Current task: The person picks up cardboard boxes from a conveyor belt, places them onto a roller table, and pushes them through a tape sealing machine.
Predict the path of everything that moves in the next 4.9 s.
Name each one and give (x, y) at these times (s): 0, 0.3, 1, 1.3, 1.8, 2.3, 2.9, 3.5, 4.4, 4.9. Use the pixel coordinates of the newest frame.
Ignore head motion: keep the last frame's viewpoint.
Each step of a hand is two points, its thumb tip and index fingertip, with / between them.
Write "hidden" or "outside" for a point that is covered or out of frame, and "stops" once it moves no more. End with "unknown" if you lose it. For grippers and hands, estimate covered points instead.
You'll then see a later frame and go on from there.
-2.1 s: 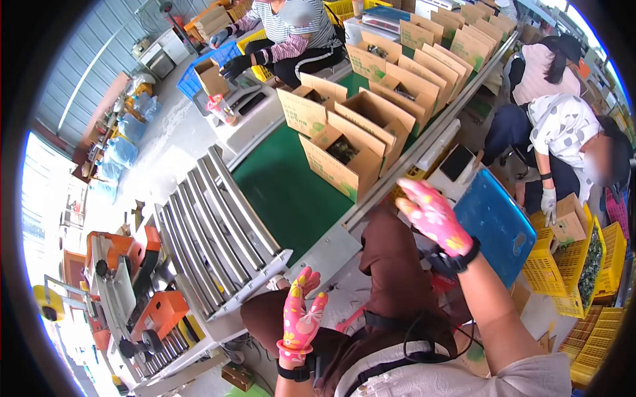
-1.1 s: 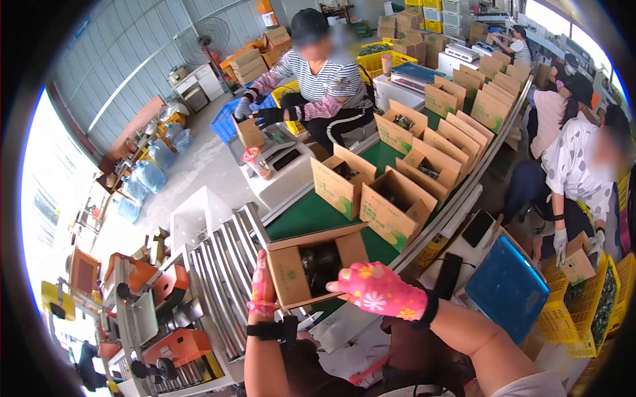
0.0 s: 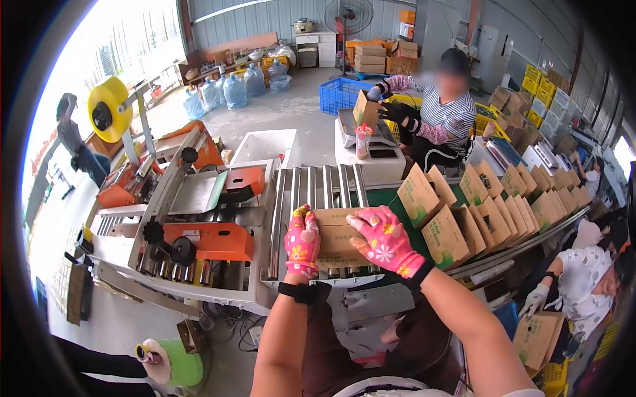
cardboard box with green print: (338, 238) (331, 225) (246, 201) hidden hidden hidden hidden hidden hidden hidden
cardboard box with green print: (452, 236) (452, 236) (452, 236) (448, 241) (423, 262) (363, 227) (311, 238) (334, 237) hidden hidden
cardboard box with green print: (425, 196) (425, 196) (425, 196) (425, 196) (425, 196) (425, 196) (425, 196) (425, 196) (412, 199) (418, 227)
left hand: (309, 213)/(307, 207) (304, 201)/(301, 199) (240, 181)/(227, 163) (263, 188)/(250, 163) (420, 222)/(412, 224) (357, 206)/(364, 207) (286, 219)/(296, 213) (294, 213)/(289, 207) (255, 179)/(231, 164) (414, 188)/(404, 182)
right hand: (356, 244)/(356, 219) (351, 244)/(349, 206) (254, 213)/(261, 180) (440, 235)/(456, 221) (453, 275)/(453, 266) (432, 260)/(428, 251) (340, 228)/(344, 199) (354, 254)/(348, 212) (412, 194)/(423, 184) (418, 228)/(424, 231)

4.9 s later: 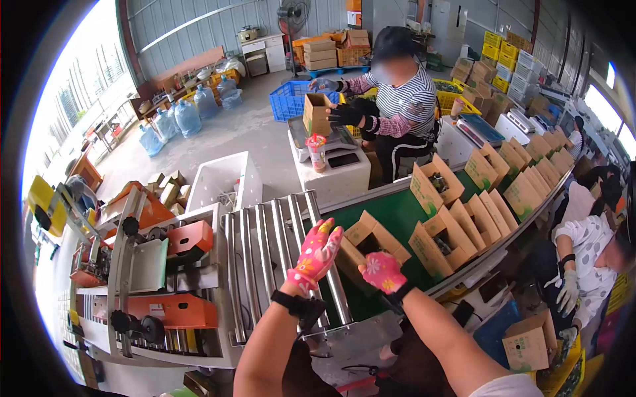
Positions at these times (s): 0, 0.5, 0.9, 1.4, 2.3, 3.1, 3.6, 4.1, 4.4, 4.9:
cardboard box with green print: (370, 251) (392, 276) (308, 280) (283, 286) (237, 259) hidden hidden hidden hidden hidden
cardboard box with green print: (442, 243) (442, 243) (442, 243) (442, 243) (442, 243) (442, 243) (430, 264) (408, 268) (317, 272) (280, 298)
left hand: (336, 234)/(329, 223) (358, 238)/(357, 243) (261, 280)/(273, 271) (231, 285)/(240, 274) (188, 252)/(178, 239) (184, 249)/(163, 237) (376, 241)/(367, 220) (370, 235)/(375, 240) (264, 276)/(275, 268) (239, 279)/(245, 273)
right hand: (359, 266)/(368, 266) (414, 310)/(409, 300) (333, 331)/(343, 322) (269, 295)/(263, 266) (239, 286)/(223, 249) (379, 276)/(395, 244) (430, 288)/(432, 283) (439, 302)/(436, 289) (354, 318)/(360, 306) (293, 289)/(293, 265)

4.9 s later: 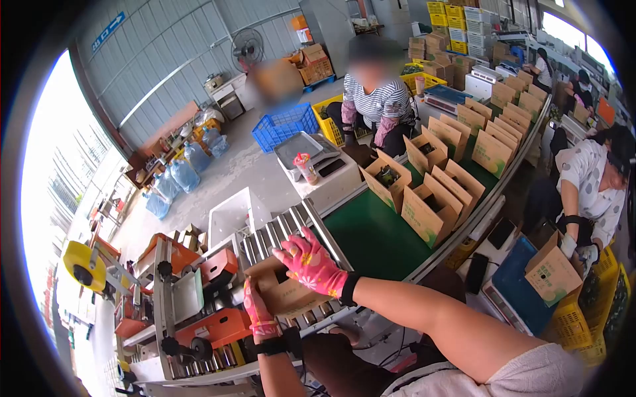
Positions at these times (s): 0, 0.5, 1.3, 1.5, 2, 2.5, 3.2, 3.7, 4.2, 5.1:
cardboard box with green print: (288, 286) (302, 281) (222, 285) (221, 293) hidden hidden hidden hidden hidden hidden
cardboard box with green print: (431, 209) (431, 209) (431, 209) (431, 209) (422, 209) (419, 243) (301, 267) (297, 279) (254, 269) hidden
cardboard box with green print: (387, 180) (387, 180) (387, 180) (387, 180) (387, 180) (387, 180) (387, 180) (387, 180) (387, 180) (362, 189)
left hand: (256, 279)/(260, 275) (254, 283)/(253, 277) (207, 278)/(198, 263) (214, 273)/(196, 261) (288, 249)/(274, 232) (384, 220)/(388, 228) (269, 282)/(277, 277) (257, 280)/(254, 273) (223, 271)/(215, 263) (222, 270)/(203, 255)
right hand: (289, 270)/(282, 252) (319, 292)/(297, 266) (227, 295)/(214, 274) (264, 290)/(254, 270) (410, 223)/(417, 224) (439, 259)/(431, 246) (303, 279)/(316, 273) (301, 278)/(300, 261) (272, 277)/(257, 250) (353, 205)/(354, 208)

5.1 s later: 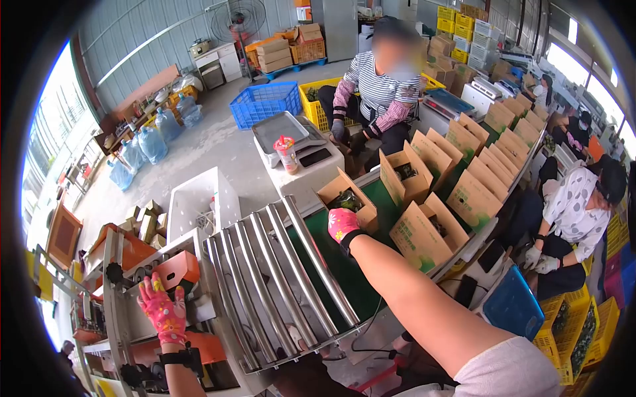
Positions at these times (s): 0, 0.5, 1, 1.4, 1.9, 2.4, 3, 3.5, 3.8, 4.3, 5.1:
cardboard box with green print: (347, 201) (391, 275) (329, 287) (281, 310) (285, 324) (239, 295) (182, 314) hidden hidden hidden hidden
cardboard box with green print: (428, 232) (428, 232) (428, 232) (428, 232) (428, 232) (428, 232) (428, 232) (415, 248) (421, 271) (347, 286) (298, 331)
left hand: (180, 289)/(157, 271) (359, 236)/(346, 234) (284, 295)/(285, 286) (238, 315)/(241, 303) (232, 319)/(225, 307) (197, 288)/(190, 280) (162, 294)/(146, 291) (277, 266)/(265, 245) (385, 238)/(376, 238) (281, 293)/(286, 281) (230, 330)/(229, 312)
right hand: (335, 220)/(334, 222) (400, 309)/(399, 296) (375, 328)/(370, 317) (284, 332)/(299, 312) (299, 336)/(285, 316) (258, 318)/(235, 285) (243, 334)/(223, 302) (406, 265)/(411, 267) (435, 300)/(433, 289) (398, 328)/(399, 324) (300, 325)/(300, 305)

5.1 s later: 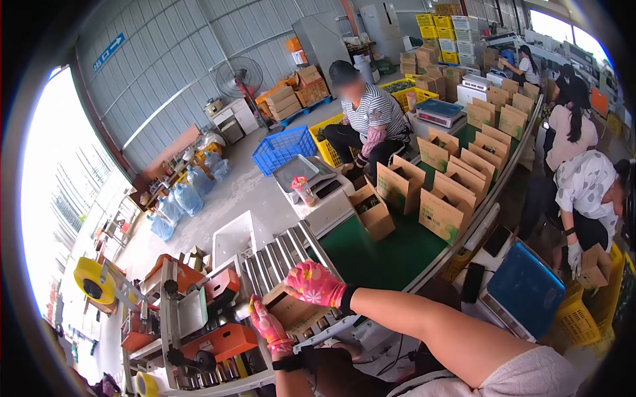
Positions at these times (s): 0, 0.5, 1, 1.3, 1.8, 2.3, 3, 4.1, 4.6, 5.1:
cardboard box with green print: (296, 304) (300, 295) (242, 299) (227, 302) hidden hidden hidden hidden hidden hidden
cardboard box with green print: (371, 209) (371, 209) (371, 209) (371, 209) (360, 210) (382, 244) (316, 276) (292, 298) (234, 295) (225, 307)
left hand: (252, 302)/(254, 294) (257, 298)/(255, 293) (210, 294)/(202, 286) (209, 292)/(198, 288) (215, 288)/(198, 285) (326, 226)/(328, 224) (295, 302)/(295, 297) (260, 299)/(253, 295) (214, 291)/(204, 281) (214, 289)/(199, 284)
right hand: (291, 292)/(290, 280) (305, 305)/(286, 274) (242, 307)/(231, 281) (230, 307)/(220, 280) (341, 224)/(345, 226) (384, 264)/(384, 260) (339, 293)/(346, 284) (308, 305)/(286, 278) (255, 302)/(231, 273) (242, 317)/(235, 289)

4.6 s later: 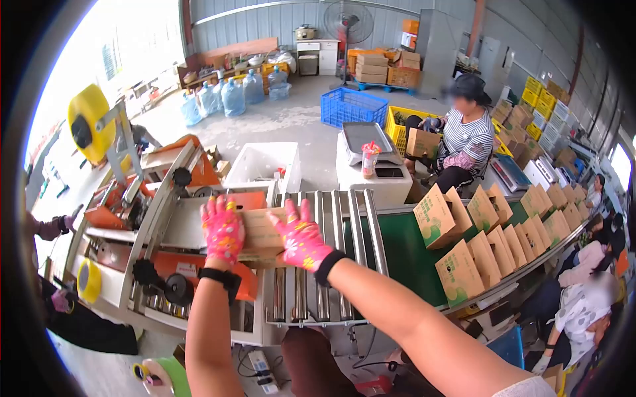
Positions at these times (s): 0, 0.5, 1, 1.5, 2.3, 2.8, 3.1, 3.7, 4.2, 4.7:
cardboard box with green print: (260, 235) (243, 240) hidden hidden hidden hidden hidden hidden hidden hidden
cardboard box with green print: (466, 270) (466, 270) (466, 270) (459, 299) (377, 268) (355, 280) (356, 278) (266, 229) (249, 243) hidden
cardboard box with green print: (442, 216) (442, 216) (442, 216) (442, 216) (442, 216) (442, 216) (442, 216) (442, 216) (442, 216) (426, 215)
left hand: (237, 216)/(230, 198) (237, 213)/(221, 197) (259, 218)/(250, 190) (445, 262)/(434, 264) (331, 268)/(327, 260) (304, 250)/(313, 243) (313, 264)/(312, 255) (228, 213)/(225, 200) (251, 215)/(225, 195) (263, 213)/(245, 188)
right hand: (282, 256)/(274, 209) (254, 264)/(261, 226) (459, 276)/(464, 277) (468, 323)/(467, 310) (393, 308)/(403, 299) (369, 263)/(383, 242) (382, 298)/(385, 258) (287, 241)/(284, 211) (390, 233)/(409, 205) (415, 225)/(416, 228)

